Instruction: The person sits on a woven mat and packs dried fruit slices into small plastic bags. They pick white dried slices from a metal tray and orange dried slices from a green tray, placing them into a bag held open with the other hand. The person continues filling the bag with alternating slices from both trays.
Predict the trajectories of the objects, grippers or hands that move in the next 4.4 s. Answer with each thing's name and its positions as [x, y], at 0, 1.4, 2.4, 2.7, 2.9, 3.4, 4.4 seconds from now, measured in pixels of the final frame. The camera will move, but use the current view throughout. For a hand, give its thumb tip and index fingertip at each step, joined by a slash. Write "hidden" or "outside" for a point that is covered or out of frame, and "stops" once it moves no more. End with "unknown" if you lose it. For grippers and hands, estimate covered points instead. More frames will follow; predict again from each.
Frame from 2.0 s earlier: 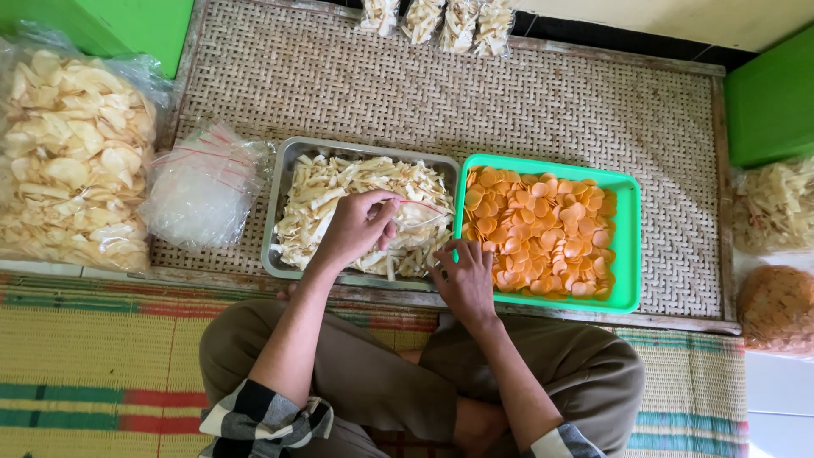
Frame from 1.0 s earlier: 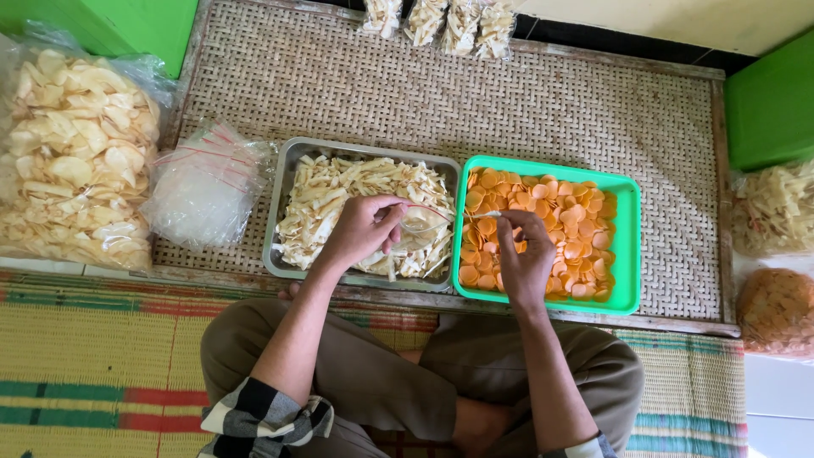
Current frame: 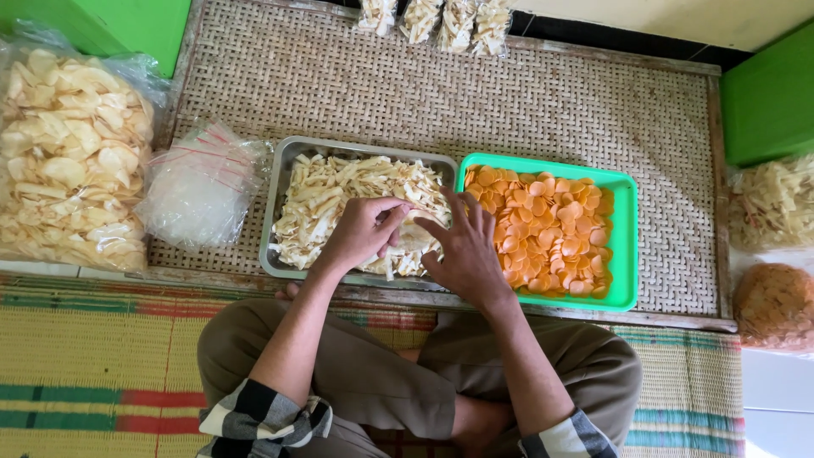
long white dried slice: hidden hidden [440, 265] [462, 247] [460, 228] [434, 212] hidden
right hand: [434, 256]/[417, 226] [440, 242]/[445, 207] [446, 264]/[447, 261] [486, 249]/[486, 244] [479, 232]/[481, 231] [430, 225]/[433, 226] [443, 241]/[437, 242]

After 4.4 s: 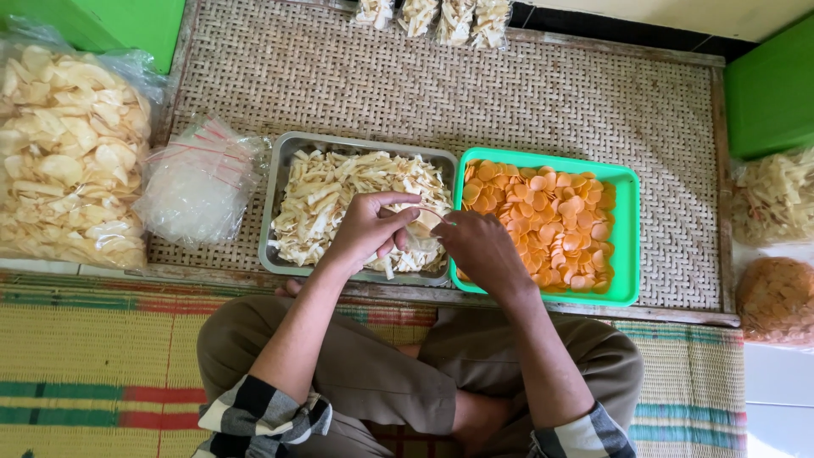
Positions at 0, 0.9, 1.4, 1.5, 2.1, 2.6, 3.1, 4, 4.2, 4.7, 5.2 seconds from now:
long white dried slice: hidden [393, 282] [417, 271] [422, 269] [455, 254] [428, 216] hidden hidden hidden hidden hidden
white dried slice: hidden hidden hidden hidden hidden hidden hidden hidden hidden [445, 261] [433, 223]
right hand: [444, 237]/[437, 239] [403, 283]/[398, 273] [397, 282]/[397, 287] [401, 280]/[401, 286] [470, 254]/[469, 252] [435, 222]/[443, 229] [430, 230]/[434, 237] [392, 264]/[392, 270] [399, 260]/[399, 261] [435, 263]/[433, 259] [451, 224]/[449, 225]

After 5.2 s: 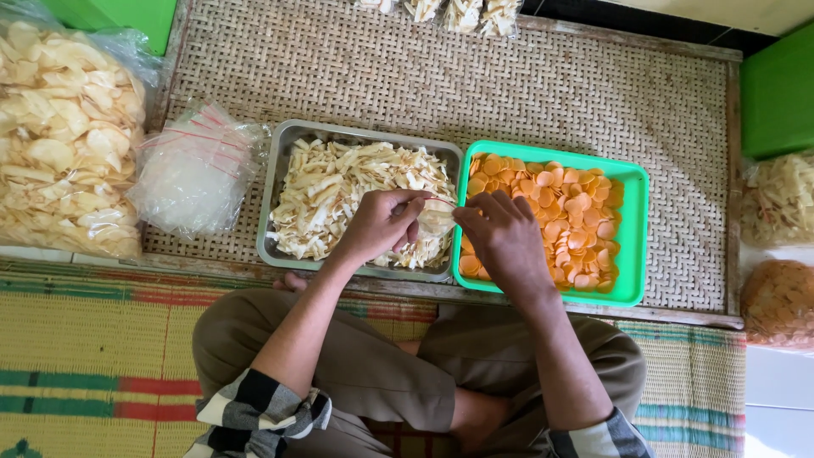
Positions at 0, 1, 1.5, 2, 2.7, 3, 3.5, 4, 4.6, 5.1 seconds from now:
small clear zip bag with red seal: [434, 221] [429, 220] [433, 219] [423, 206] [408, 194] [409, 196] [426, 210] [426, 218] [422, 222] [420, 223]
thin white dried slice: hidden hidden hidden hidden hidden [434, 247] [468, 219] [435, 213] hidden hidden
left hand: [421, 205]/[432, 198] [416, 205]/[423, 200] [418, 205]/[430, 195] [394, 191]/[408, 176] [383, 184]/[392, 165] [385, 182]/[394, 166] [406, 197]/[415, 184] [408, 204]/[417, 195] [411, 212]/[420, 204] [406, 209]/[415, 203]
right hand: [461, 216]/[458, 216] [431, 254]/[436, 228] [456, 227]/[447, 223] [468, 210]/[484, 179] [411, 266]/[418, 248] [432, 249]/[432, 243] [485, 226]/[483, 224] [448, 218]/[445, 212] [426, 226]/[430, 224] [440, 238]/[435, 231]

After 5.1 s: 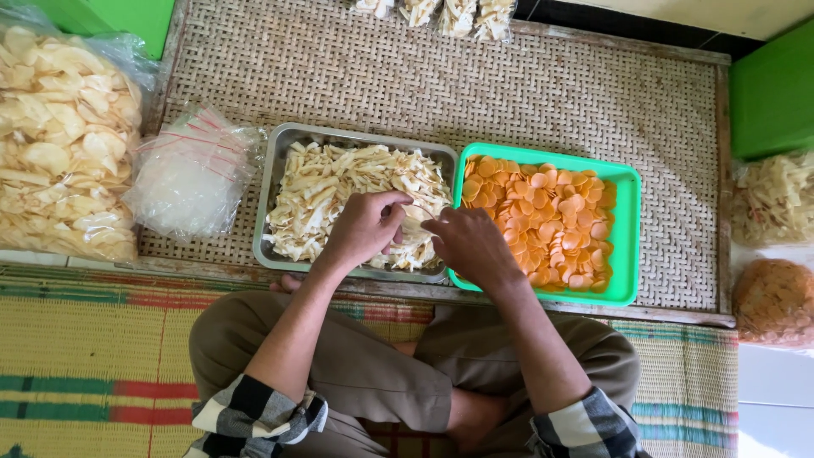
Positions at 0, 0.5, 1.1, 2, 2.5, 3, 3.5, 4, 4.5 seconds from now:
small clear zip bag with red seal: [416, 225] [411, 224] [422, 233] [391, 191] [383, 191] [425, 221] [427, 226] [423, 230] [421, 234]
broad white dried slice: hidden hidden hidden hidden hidden [457, 193] [432, 212] hidden hidden
left hand: [402, 212]/[411, 206] [400, 208]/[407, 207] [410, 223]/[415, 220] [368, 179]/[376, 161] [360, 177]/[367, 161] [412, 209]/[421, 200] [416, 213]/[422, 206] [411, 215]/[422, 206] [411, 223]/[422, 208]
right hand: [436, 240]/[431, 233] [433, 237]/[431, 241] [446, 241]/[440, 235] [429, 223]/[421, 204] [421, 218]/[421, 214] [455, 206]/[451, 205] [444, 219]/[442, 214] [435, 226]/[435, 229] [429, 226]/[427, 226]

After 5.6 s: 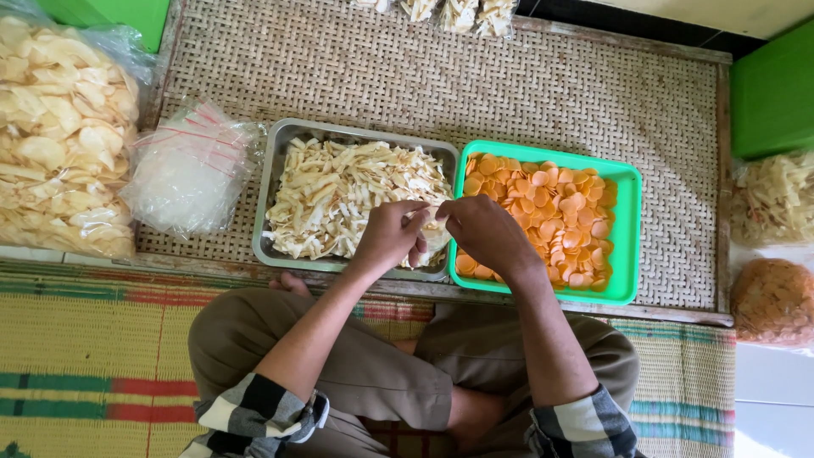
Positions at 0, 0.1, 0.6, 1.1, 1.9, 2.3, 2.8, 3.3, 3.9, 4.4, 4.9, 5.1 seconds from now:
small clear zip bag with red seal: [432, 232] [433, 230] [423, 231] [426, 226] [407, 223] [409, 222] [421, 222] [424, 230] stops
white dried slice: hidden hidden hidden hidden hidden [444, 208] [461, 210] [427, 216] [419, 212] hidden hidden hidden
left hand: [427, 216]/[431, 209] [426, 215]/[431, 210] [416, 212]/[423, 218] [414, 212]/[419, 208] [395, 206]/[401, 199] [395, 207]/[399, 200] [405, 209]/[411, 201] [410, 221]/[424, 208] [399, 219]/[412, 207] [398, 209]/[407, 207] [410, 216]/[395, 221] [415, 210]/[407, 214]
right hand: [453, 219]/[438, 222] [451, 207]/[441, 207] [418, 207]/[414, 202] [437, 214]/[440, 207] [436, 222]/[436, 215] [442, 212]/[444, 209] [479, 209]/[471, 209] [443, 217]/[437, 222] [436, 215]/[432, 210] [435, 220]/[434, 216] [434, 225]/[431, 222] [433, 227]/[433, 222]

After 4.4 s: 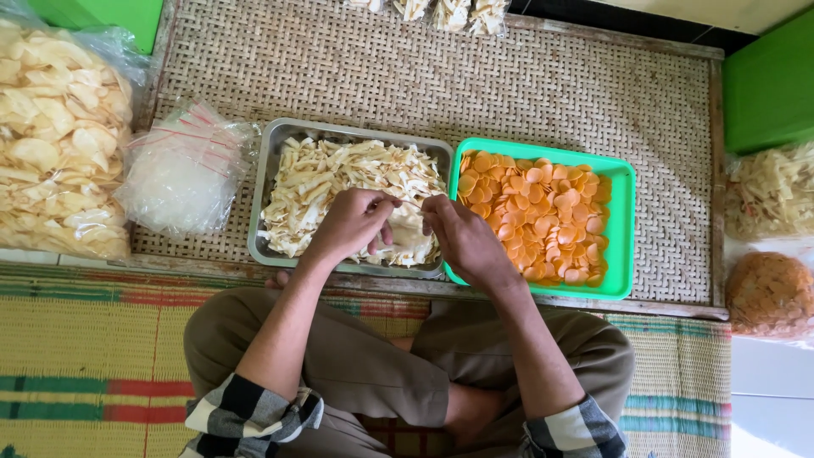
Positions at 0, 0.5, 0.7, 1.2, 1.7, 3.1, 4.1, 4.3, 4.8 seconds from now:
left hand: [389, 208]/[398, 206] [402, 215]/[387, 220] [406, 209]/[398, 213] [411, 217]/[415, 211] [407, 211]/[412, 207] [408, 220]/[418, 210] [391, 210]/[402, 198] [392, 211]/[402, 199] [398, 211]/[406, 200]
right hand: [426, 218]/[425, 215] [425, 224]/[422, 220] [424, 226]/[424, 221] [422, 219]/[423, 217] [421, 228]/[413, 224] [435, 233]/[422, 221] [443, 215]/[435, 203] [448, 216]/[437, 202] [448, 207]/[446, 204]

